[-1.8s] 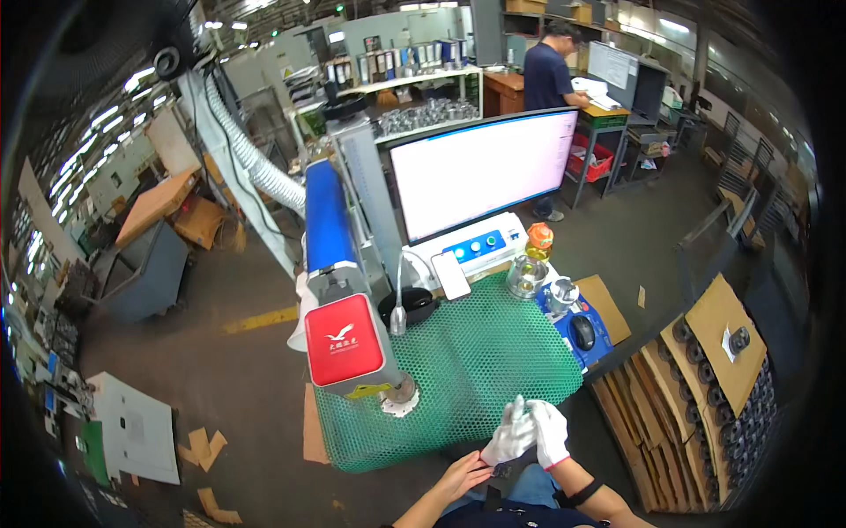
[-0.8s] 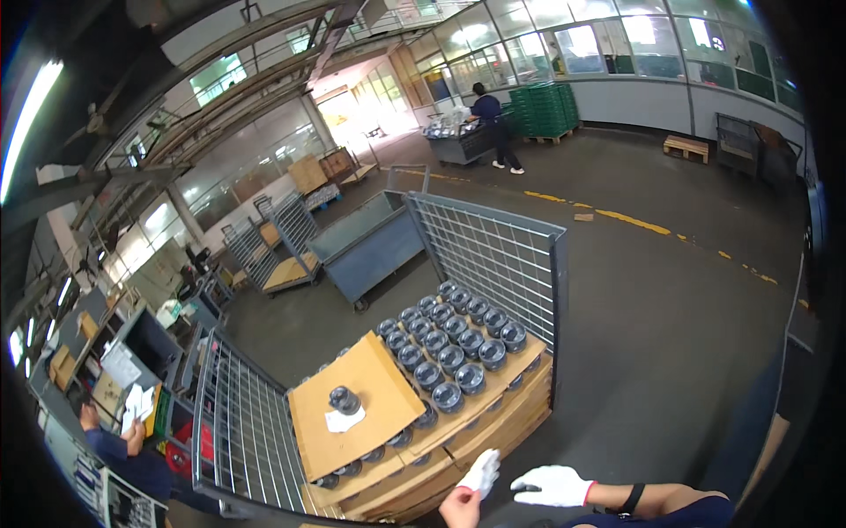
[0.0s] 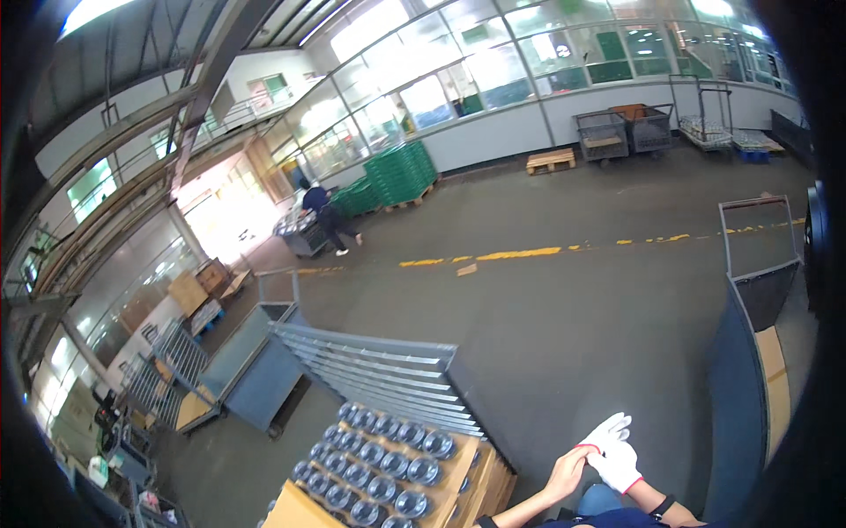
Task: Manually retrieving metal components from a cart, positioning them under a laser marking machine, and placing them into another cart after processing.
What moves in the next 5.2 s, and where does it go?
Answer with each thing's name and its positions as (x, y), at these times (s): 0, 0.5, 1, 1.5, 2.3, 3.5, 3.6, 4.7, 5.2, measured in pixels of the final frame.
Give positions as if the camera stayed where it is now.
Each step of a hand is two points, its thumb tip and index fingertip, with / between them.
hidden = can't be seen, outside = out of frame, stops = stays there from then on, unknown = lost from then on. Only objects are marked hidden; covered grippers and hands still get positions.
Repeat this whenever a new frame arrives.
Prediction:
wire-sided trolley loaded with pistons: (370, 469) (370, 469) (370, 469) (370, 469) (370, 469) (370, 469) (370, 469) (370, 469) (372, 494)
left hand: (586, 456)/(595, 450) (622, 370)/(627, 359) (554, 285)/(561, 263) (513, 289)/(523, 287) (407, 256)/(409, 254) (272, 362)/(276, 368) (270, 366)/(275, 372) (217, 456)/(221, 465) (162, 487)/(156, 484)
right hand: (587, 458)/(590, 451) (627, 362)/(635, 338) (569, 329)/(560, 319) (514, 323)/(503, 301) (417, 282)/(410, 271) (292, 344)/(295, 349) (290, 345)/(293, 349) (194, 453)/(197, 455) (170, 503)/(171, 503)

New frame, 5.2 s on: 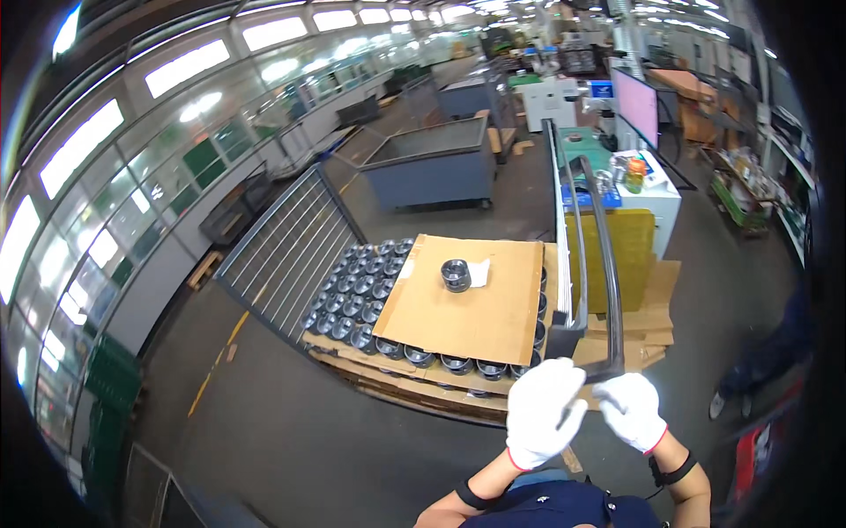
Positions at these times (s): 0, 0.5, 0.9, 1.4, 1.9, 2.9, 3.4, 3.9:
wire-sided trolley loaded with pistons: (436, 310) (459, 301) (453, 301) (449, 298) (454, 305) (434, 306) (420, 310) (398, 311)
left hand: (578, 399)/(576, 372) (612, 352)/(591, 341) (598, 364)/(593, 368) (586, 349)/(598, 358) (589, 354)/(598, 360) (555, 369)/(553, 380) (542, 348)/(538, 356) (516, 328)/(513, 333)
right hand: (604, 404)/(597, 395) (611, 303)/(594, 293) (587, 287)/(602, 274) (586, 288)/(596, 276) (598, 290)/(598, 278) (550, 206)/(555, 201) unknown

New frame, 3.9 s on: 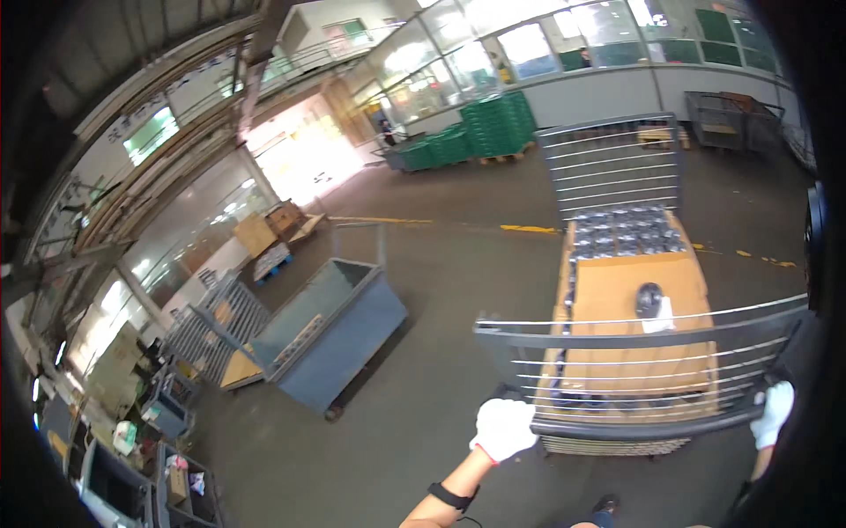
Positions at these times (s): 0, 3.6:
left hand: (531, 426)/(524, 420) (638, 516)/(643, 518)
right hand: (766, 391)/(767, 398) (567, 354)/(567, 355)

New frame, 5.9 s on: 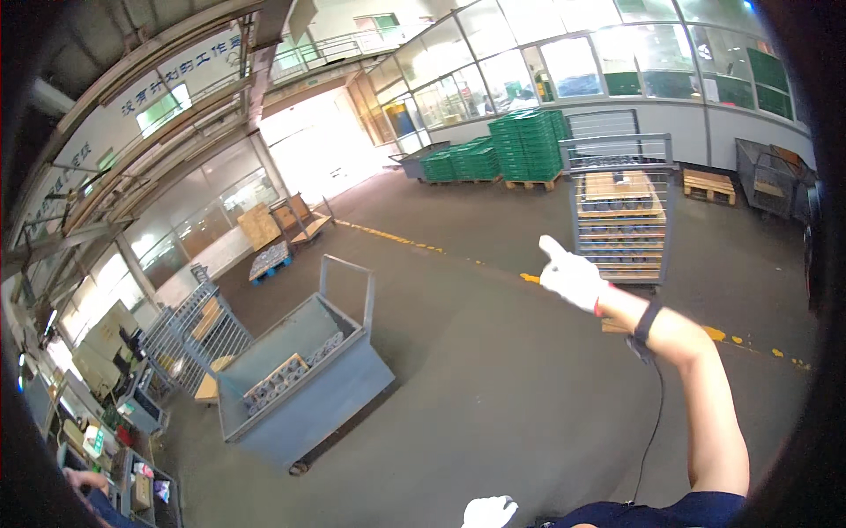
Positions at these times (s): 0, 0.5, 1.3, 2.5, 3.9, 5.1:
wire-sided trolley loaded with pistons: (619, 211) (619, 211) (619, 211) (640, 129) (638, 140) (634, 128)
left hand: (516, 502)/(509, 505) (519, 447)/(508, 452) (650, 237)/(647, 240) (597, 159)/(602, 160) (610, 155)/(614, 155) (595, 153)/(597, 154)
right hand: (547, 281)/(547, 243) (609, 373)/(606, 368) (700, 241)/(700, 237) (684, 174)/(688, 169) (702, 176)/(708, 174) (680, 164)/(681, 160)

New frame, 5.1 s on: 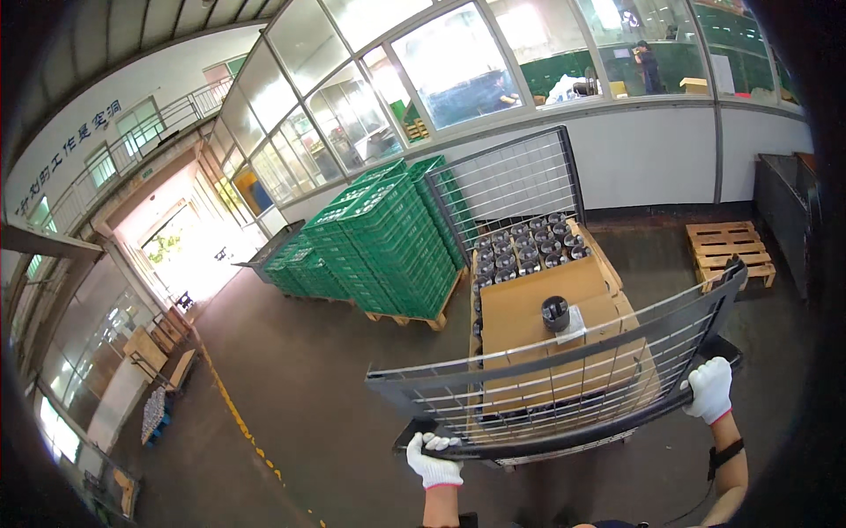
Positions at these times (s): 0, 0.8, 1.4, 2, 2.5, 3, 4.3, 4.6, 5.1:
wire-sided trolley loaded with pistons: (549, 323) (523, 338) (520, 317) (528, 296) (561, 311) stops
left hand: (417, 435)/(423, 443) (373, 393)/(377, 398) (360, 338)/(360, 345) (375, 305)/(376, 313) (401, 318)/(406, 325) outside unknown
right hand: (686, 393)/(696, 391) (623, 435)/(633, 430) (544, 415)/(552, 411) (522, 390)/(526, 390) (456, 457)/(468, 443) outside outside unknown

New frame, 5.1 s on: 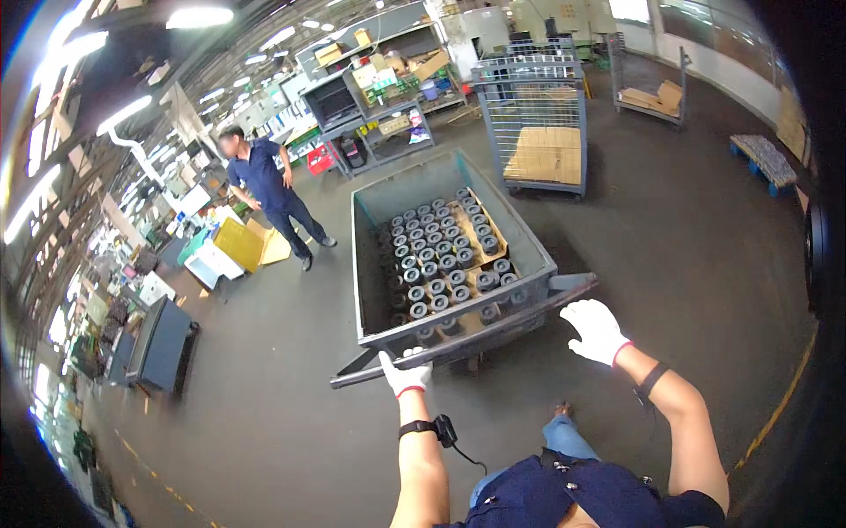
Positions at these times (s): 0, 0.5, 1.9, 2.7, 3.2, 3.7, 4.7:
blue-grey steel bin cart: (443, 257) (445, 261) (450, 276) (461, 299) (467, 305) stops
dark grey metal piston: (460, 294) (460, 294) (460, 294) (460, 294) (460, 294) (460, 294) (484, 311)
left hand: (381, 354)/(399, 353) (380, 366)/(393, 368) (534, 333)/(544, 328) (607, 305)/(612, 316) (652, 321)/(654, 318) (612, 299)/(617, 310) (600, 294)/(604, 300)
right hand: (573, 345)/(568, 318) (568, 320)/(574, 317) (556, 240)/(543, 241) (506, 289)/(489, 276) (504, 294)/(485, 292) (508, 296)/(487, 300) (490, 313)/(479, 321)

